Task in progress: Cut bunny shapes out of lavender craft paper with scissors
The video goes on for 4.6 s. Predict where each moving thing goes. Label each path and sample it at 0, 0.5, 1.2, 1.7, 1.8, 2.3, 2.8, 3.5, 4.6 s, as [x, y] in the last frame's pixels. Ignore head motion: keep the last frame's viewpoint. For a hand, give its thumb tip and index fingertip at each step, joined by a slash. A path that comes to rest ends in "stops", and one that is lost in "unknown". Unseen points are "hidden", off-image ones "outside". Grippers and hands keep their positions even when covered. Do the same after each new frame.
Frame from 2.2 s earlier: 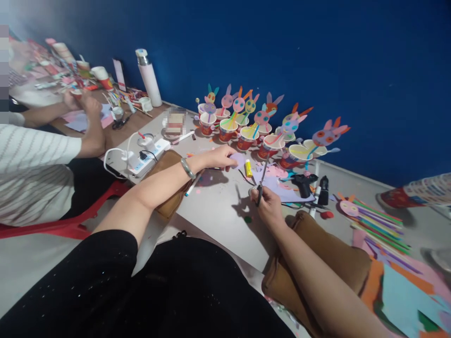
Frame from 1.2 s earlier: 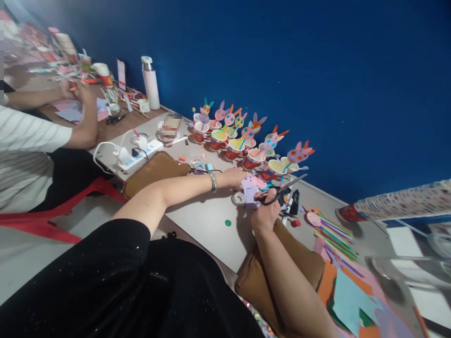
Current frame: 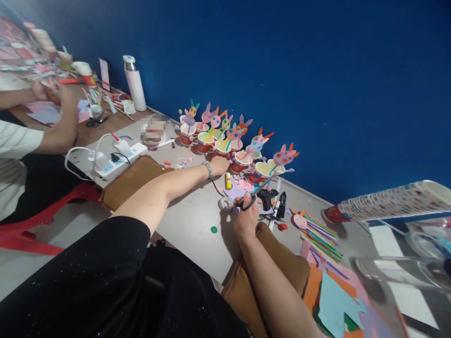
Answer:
black-handled scissors: [254, 192] [253, 194] [249, 196] [233, 195] [219, 202] [195, 201] [194, 202] [204, 198] [209, 200]
small lavender paper cutout: hidden [222, 173] [219, 172] [195, 194] [194, 193] [191, 189] [178, 188] stops
small yellow glue bottle: [228, 181] [228, 181] [228, 181] [228, 181] [228, 181] [228, 181] [228, 181] [222, 183] [190, 187]
left hand: [227, 170]/[225, 167] [219, 171]/[218, 171] [212, 171]/[213, 171] [189, 191]/[191, 190] [189, 190]/[190, 190] [187, 188]/[190, 186] [194, 173]/[196, 173] [221, 176]/[226, 180] [200, 163]/[206, 164]
right hand: [247, 191]/[241, 205] [245, 191]/[238, 203] [242, 191]/[235, 203] [222, 198]/[223, 207] [209, 206]/[213, 209] [190, 212]/[193, 214] [191, 213]/[192, 213] [196, 210]/[191, 205] [201, 208]/[199, 208]

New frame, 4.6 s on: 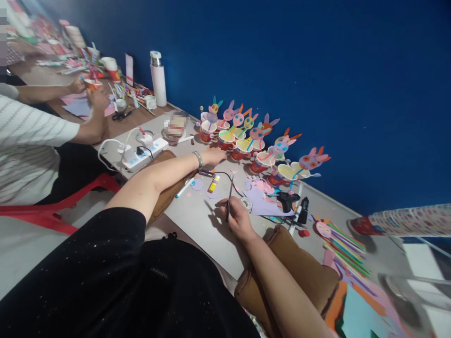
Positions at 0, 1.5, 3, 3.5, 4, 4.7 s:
black-handled scissors: [230, 199] [268, 199] [277, 193] [277, 204] [291, 203] [280, 199]
lavender craft paper sheet: [264, 200] [256, 194] [259, 193] [259, 192] [264, 180] [245, 182]
left hand: [219, 161]/[224, 163] [227, 175]/[232, 178] [235, 192]/[242, 192] [234, 192]/[241, 193] [237, 192]/[243, 190] [244, 188]/[240, 189]
right hand: [222, 207]/[219, 207] [265, 205]/[271, 202] [270, 205]/[277, 202] [270, 205]/[277, 202] [278, 196]/[292, 200] [260, 194]/[273, 200]

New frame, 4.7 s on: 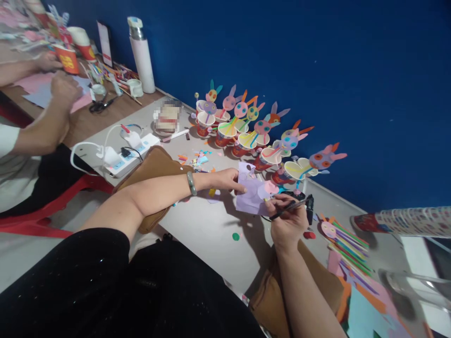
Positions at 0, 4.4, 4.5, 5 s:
black-handled scissors: [289, 207] hidden [266, 194] [266, 194]
lavender craft paper sheet: [252, 192] [257, 200] stops
left hand: [247, 193]/[242, 193] [254, 191]/[248, 189] [254, 191]/[248, 189] [257, 187]/[245, 187]

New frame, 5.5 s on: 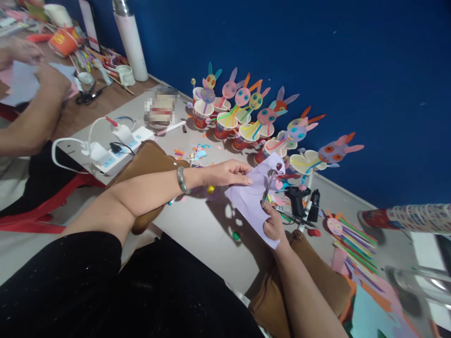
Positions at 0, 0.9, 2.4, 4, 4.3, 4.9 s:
black-handled scissors: [266, 192] [262, 197] stops
lavender craft paper sheet: [253, 198] [248, 197] [244, 196] stops
left hand: [260, 185]/[243, 182] [256, 182]/[245, 180] [250, 178]/[260, 167] [251, 183]/[261, 172] unknown

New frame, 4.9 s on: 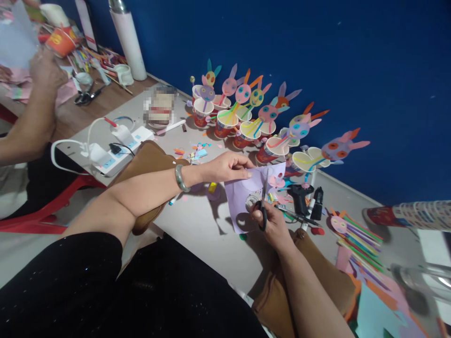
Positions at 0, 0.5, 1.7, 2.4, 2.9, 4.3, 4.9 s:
lavender craft paper sheet: [247, 192] [245, 191] [244, 188] [244, 189] [241, 189] [236, 183] [234, 181]
left hand: [255, 179]/[256, 176] [255, 179]/[251, 178] [254, 181]/[245, 180] [254, 182]/[241, 180] [251, 185]/[240, 182] [250, 177]/[246, 175] [249, 176]/[244, 173]

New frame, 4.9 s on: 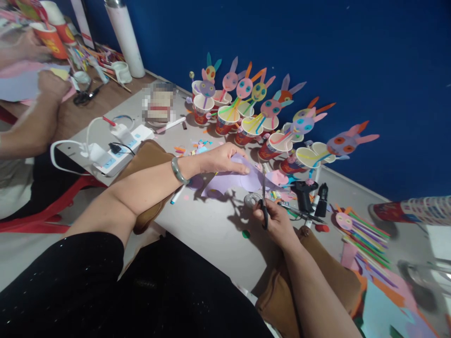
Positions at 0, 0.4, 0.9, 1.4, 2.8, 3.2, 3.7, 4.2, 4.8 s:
lavender craft paper sheet: [236, 178] [235, 177] [234, 177] [240, 169] [246, 162] stops
left hand: [251, 173]/[246, 171] [251, 171]/[244, 170] [250, 173]/[244, 172] [254, 179]/[244, 170] [266, 175]/[253, 188] [261, 171]/[253, 184] [261, 170]/[252, 183] [260, 173]/[250, 182] [260, 172]/[248, 182]

